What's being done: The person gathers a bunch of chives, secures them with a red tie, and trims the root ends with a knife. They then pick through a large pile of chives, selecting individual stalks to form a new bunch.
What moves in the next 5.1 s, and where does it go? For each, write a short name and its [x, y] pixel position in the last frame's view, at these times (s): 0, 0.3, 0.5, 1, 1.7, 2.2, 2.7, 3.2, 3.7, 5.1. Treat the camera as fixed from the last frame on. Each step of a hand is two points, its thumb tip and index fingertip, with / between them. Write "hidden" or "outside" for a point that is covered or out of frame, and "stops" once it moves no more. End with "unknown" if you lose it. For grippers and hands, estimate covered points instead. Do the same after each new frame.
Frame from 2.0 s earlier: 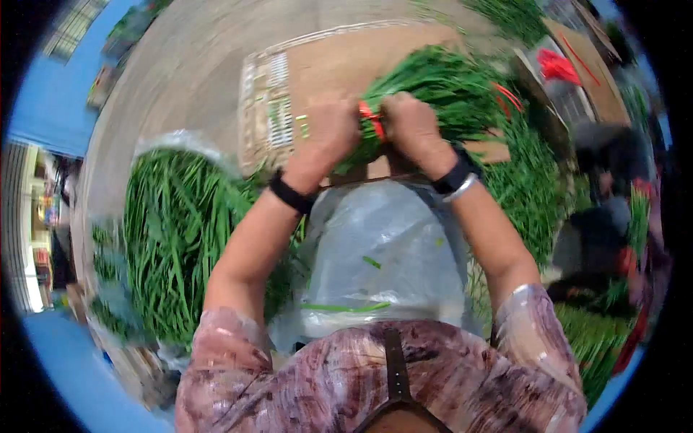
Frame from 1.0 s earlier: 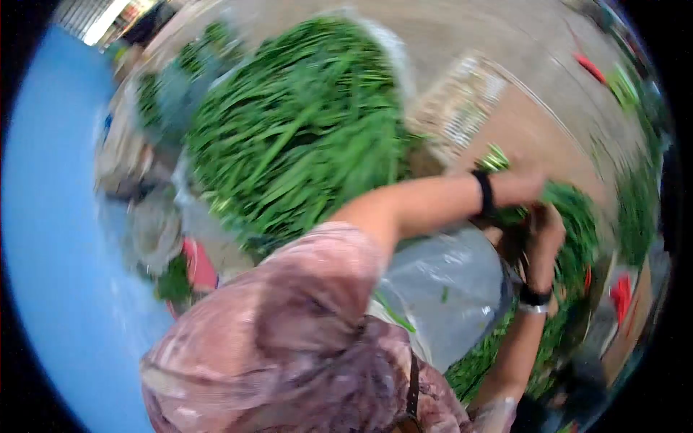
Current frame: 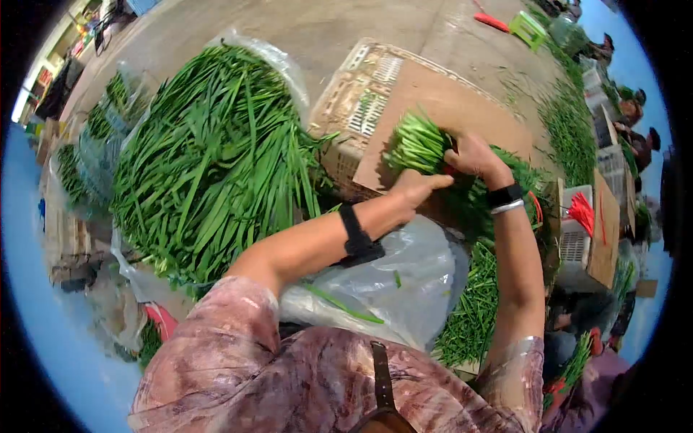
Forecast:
chive bunch bound with red tie: [460, 173] [468, 135] [513, 115] [465, 186] [464, 168] [447, 158] [456, 152] [468, 157] [467, 159] [450, 151]
knife with wooden handle: hidden hidden hidden [435, 307] [452, 321] [464, 332] [532, 315] [540, 266] [495, 247] [512, 254]
left hand: [448, 175]/[449, 175] [493, 140]/[474, 75] [522, 170]/[564, 93] [467, 217]/[488, 170] [457, 222]/[501, 174] [449, 213]/[498, 168] [463, 200]/[505, 151] [477, 204]/[516, 160] [481, 202]/[512, 162] [471, 209]/[502, 147]
right hand: [452, 147]/[441, 131] [513, 125]/[522, 90] [486, 196]/[485, 172] [458, 309]/[454, 314] [405, 319]/[406, 325] [467, 340]/[460, 343] [501, 330]/[494, 330] [498, 281]/[492, 285] [483, 269]/[480, 276] [485, 289]/[480, 288]

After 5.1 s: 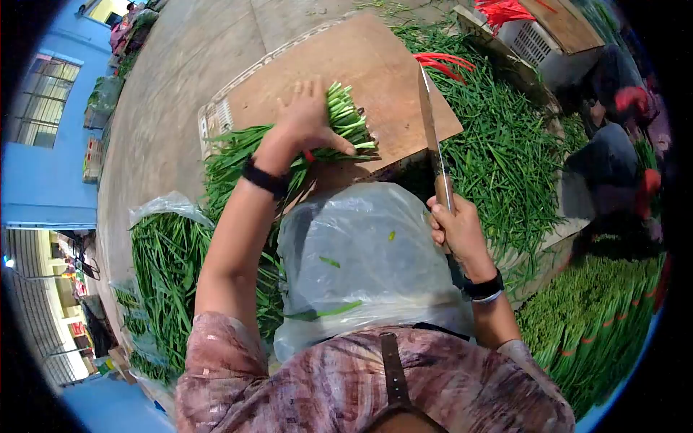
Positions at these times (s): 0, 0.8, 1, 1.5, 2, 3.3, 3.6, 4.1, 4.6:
chive bunch bound with red tie: [271, 143] [271, 149] [271, 153] [270, 157] [272, 157] [280, 153] [279, 156] [278, 153] [283, 149]
knife with wooden handle: [433, 141] [396, 124] [386, 130] [388, 136] [383, 137] [363, 123] [366, 136] [454, 128] [491, 195]
left hand: [345, 154]/[315, 76] [342, 143]/[336, 116] [342, 140]/[337, 118] [339, 128]/[338, 120] [341, 126]/[339, 121] [341, 134]/[341, 123] [342, 136]/[340, 123] [349, 154]/[337, 122] [335, 170]/[309, 90]
right hand: [434, 205]/[431, 207] [411, 198]/[418, 180] [402, 202]/[409, 182] [401, 202]/[407, 191] [393, 203]/[406, 199] [383, 178]/[381, 166] [388, 193]/[390, 187] [451, 177]/[455, 182] [481, 225]/[487, 225]

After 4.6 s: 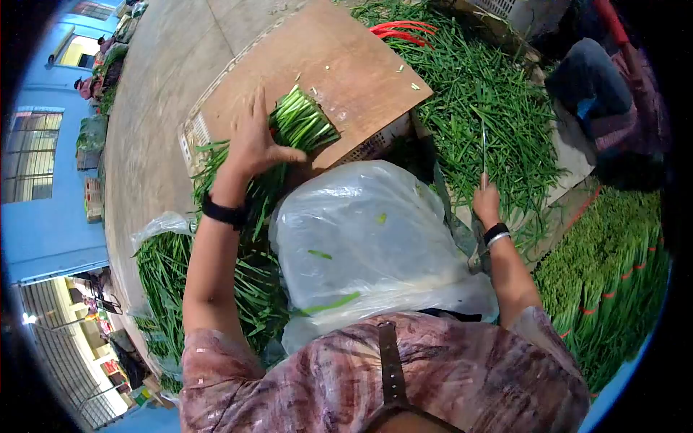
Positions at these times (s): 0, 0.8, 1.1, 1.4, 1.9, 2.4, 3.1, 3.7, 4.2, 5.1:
chive bunch bound with red tie: [249, 149] [253, 149] [251, 166] [243, 172] [244, 171] [241, 170] [275, 155] [577, 327] [572, 393] [499, 393]
left hand: [304, 159]/[264, 87] [298, 167]/[257, 104] [284, 161]/[267, 131] [292, 172]/[266, 133] [287, 167]/[269, 127] [289, 169]/[268, 127] [301, 157]/[283, 118] [585, 335]/[656, 285] [568, 403]/[595, 388] [606, 289]/[611, 259]
right hand: [477, 189]/[484, 188] [346, 87]/[346, 84] [335, 79]/[329, 66] [281, 117]/[282, 107] [284, 104]/[284, 99] [307, 90]/[315, 86] [513, 218]/[515, 216] [554, 348]/[614, 311] [554, 403]/[596, 368] [505, 414]/[510, 403]

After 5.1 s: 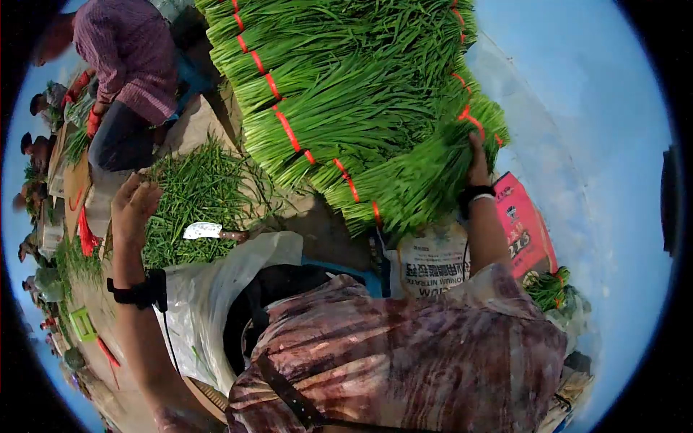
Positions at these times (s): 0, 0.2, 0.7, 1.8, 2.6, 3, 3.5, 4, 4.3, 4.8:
chive bunch bound with red tie: [439, 162] [460, 135] [449, 131] hidden hidden hidden hidden hidden hidden hidden
loose red tie strip: hidden hidden hidden hidden [128, 267] [96, 290] [139, 401] [157, 399] [162, 401] [155, 384]
left hand: [142, 183]/[141, 174] [140, 190]/[139, 177] [129, 222]/[126, 213] [142, 371]/[142, 366] [150, 376]/[150, 373] [132, 371]/[129, 361] [161, 394]/[163, 383] [173, 403]/[173, 391] [169, 385]/[167, 377] outside
right hand: [474, 137]/[460, 133] [496, 101]/[483, 105] [452, 137]/[460, 138] [118, 279]/[122, 283] [130, 249]/[131, 245] [127, 281]/[130, 286] [157, 391]/[162, 386] [130, 393]/[134, 391] [164, 399]/[168, 395] [161, 381]/[153, 372]

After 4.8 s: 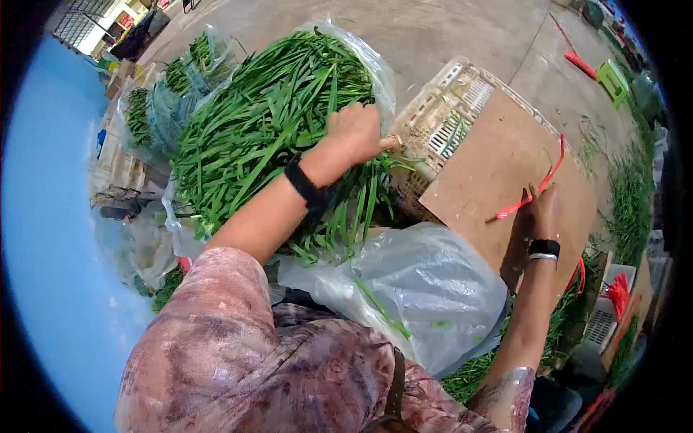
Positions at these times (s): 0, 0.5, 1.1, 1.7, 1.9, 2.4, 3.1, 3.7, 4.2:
single chive stalk: hidden hidden [379, 161] [397, 178] [406, 181] [384, 139] [497, 261] [451, 246] [459, 260]
left hand: [394, 147]/[371, 127] [364, 153]/[353, 139] [367, 151]/[350, 133] [399, 159]/[392, 131] [404, 176]/[411, 166] [397, 122]/[407, 123] [403, 243]/[425, 209] [515, 239]/[510, 226] [500, 255]/[508, 231]
right hand: [533, 185]/[545, 194] [455, 151]/[453, 151] [405, 170]/[404, 170] [428, 196]/[429, 191] [432, 190]/[430, 178] [456, 159]/[463, 140] [583, 238]/[575, 225] [526, 234]/[521, 239] [529, 253]/[521, 253]

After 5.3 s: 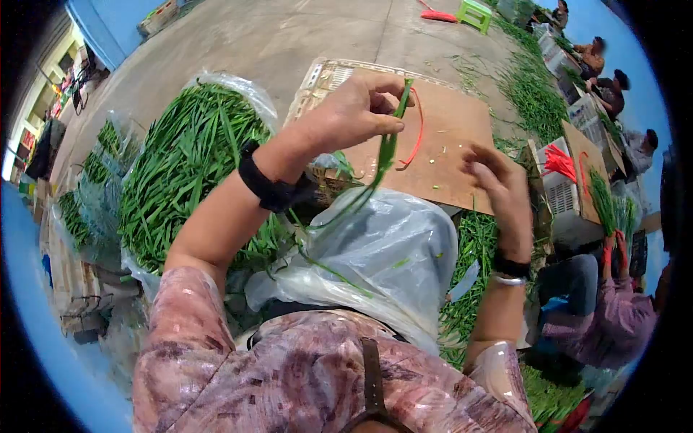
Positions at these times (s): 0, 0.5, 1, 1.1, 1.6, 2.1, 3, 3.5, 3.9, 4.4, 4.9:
single chive stalk: [384, 162] [471, 212] [561, 172] [536, 174] [458, 165] stops
handful of loose chives: hidden hidden hidden hidden hidden hidden [255, 182] [259, 178] [255, 180] [236, 170] [260, 174]
left hand: [404, 128]/[412, 106] [363, 20]/[373, 30] [381, 224]/[400, 211] [379, 217]/[407, 190] [345, 200]/[332, 198] [247, 128]/[248, 128] [268, 152]/[254, 151] [269, 152]/[258, 148] [267, 158]/[248, 142] [245, 146]/[233, 132] [281, 164]/[264, 137]
right hand: [472, 164]/[471, 152] [470, 153]/[458, 160] [563, 149]/[560, 157] [532, 144]/[531, 147] [503, 128]/[501, 129] [421, 130]/[415, 133] [284, 120]/[288, 121] [284, 119]/[288, 121] [287, 121]/[291, 123] [285, 118]/[295, 108] [270, 113]/[269, 120]

